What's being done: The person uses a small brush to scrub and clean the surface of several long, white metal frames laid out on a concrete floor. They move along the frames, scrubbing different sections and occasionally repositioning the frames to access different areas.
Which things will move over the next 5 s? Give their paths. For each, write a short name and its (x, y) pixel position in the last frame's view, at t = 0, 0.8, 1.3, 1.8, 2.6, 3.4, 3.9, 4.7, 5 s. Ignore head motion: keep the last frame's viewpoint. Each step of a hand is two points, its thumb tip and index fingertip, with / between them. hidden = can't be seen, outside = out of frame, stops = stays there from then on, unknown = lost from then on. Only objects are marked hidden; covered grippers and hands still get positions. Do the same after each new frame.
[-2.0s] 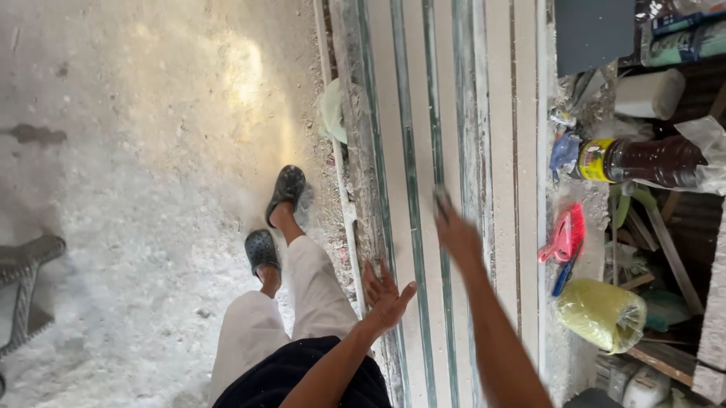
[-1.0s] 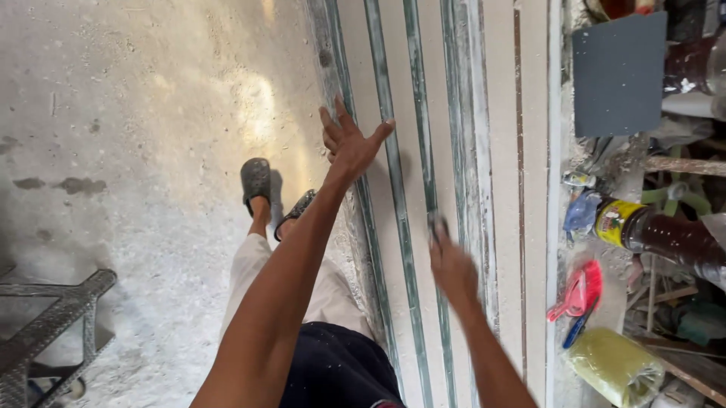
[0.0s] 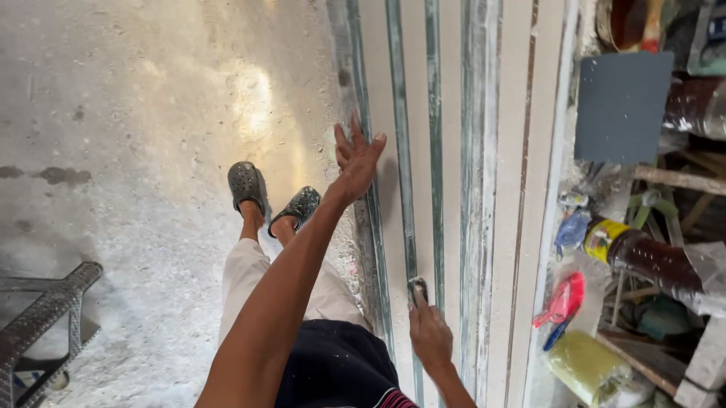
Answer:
small metal scraper with red handle: (417, 292) (407, 151) (393, 37) (388, 10) (430, 162) outside outside outside outside
left hand: (383, 135)/(350, 111) (376, 138)/(350, 116) (372, 137)/(350, 119) (375, 137)/(353, 119) (381, 141)/(352, 119) outside outside outside outside
right hand: (415, 297)/(421, 273) (404, 184)/(411, 166) (390, 83)/(400, 65) (387, 43)/(394, 33) (426, 160)/(437, 142) (441, 21)/(447, 12) outside outside outside

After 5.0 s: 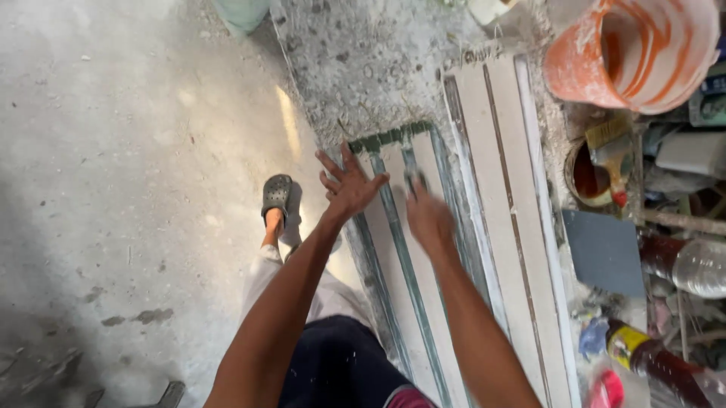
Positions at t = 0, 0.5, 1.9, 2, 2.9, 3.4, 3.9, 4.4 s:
small metal scraper with red handle: (415, 182) (409, 151) (383, 175) (385, 185) (379, 188) (390, 169) (449, 371) (577, 346)
left hand: (389, 177)/(340, 142) (388, 174)/(339, 139) (368, 156)/(337, 138) (368, 156)/(339, 138) (363, 165)/(341, 146) (372, 219)/(365, 184) (400, 158)/(398, 127) (454, 316)/(469, 281)
right hand: (409, 196)/(416, 181) (404, 168)/(411, 152) (381, 198)/(387, 179) (382, 201)/(387, 185) (374, 197)/(381, 177) (382, 186)/(392, 168) (440, 373)/(451, 369) (564, 359)/(575, 347)

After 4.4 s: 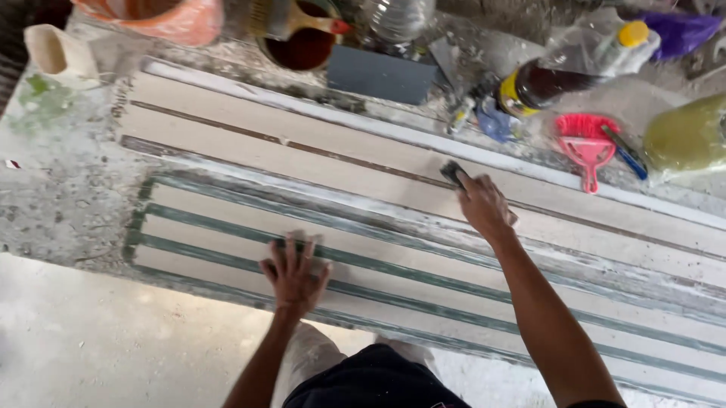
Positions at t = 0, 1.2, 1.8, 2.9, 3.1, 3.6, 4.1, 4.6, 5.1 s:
small metal scraper with red handle: (455, 175) (344, 183) (298, 154) (334, 209) (221, 180) (288, 182) (411, 217) (646, 276) outside
left hand: (332, 271)/(309, 237) (318, 244)/(260, 228) (316, 245)/(263, 230) (315, 249)/(262, 233) (313, 249)/(261, 232) (305, 246)/(260, 228) (314, 245)/(264, 227) (372, 278)/(328, 264) (457, 354)/(416, 348)
right hand: (457, 196)/(454, 177) (339, 188)/(336, 170) (298, 162)/(294, 145) (331, 216)/(341, 216) (222, 184)/(231, 182) (299, 189)/(289, 181) (427, 234)/(427, 231) (638, 279)/(627, 268) outside/(719, 290)

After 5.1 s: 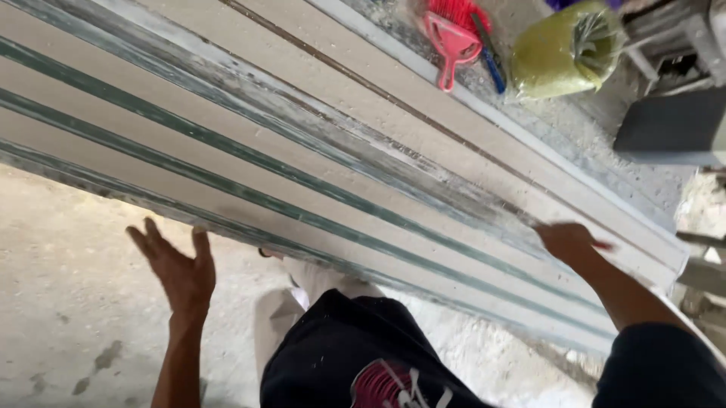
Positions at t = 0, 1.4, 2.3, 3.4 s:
small metal scraper with red handle: (547, 230) (722, 317) (603, 327) (340, 31)
left hand: (209, 230)/(154, 217) (567, 316)/(539, 293) (556, 343)/(541, 314) (84, 343)/(57, 348)
right hand: (542, 235)/(529, 222) (667, 304)/(664, 296) (603, 338)/(599, 324) (343, 26)/(339, 8)

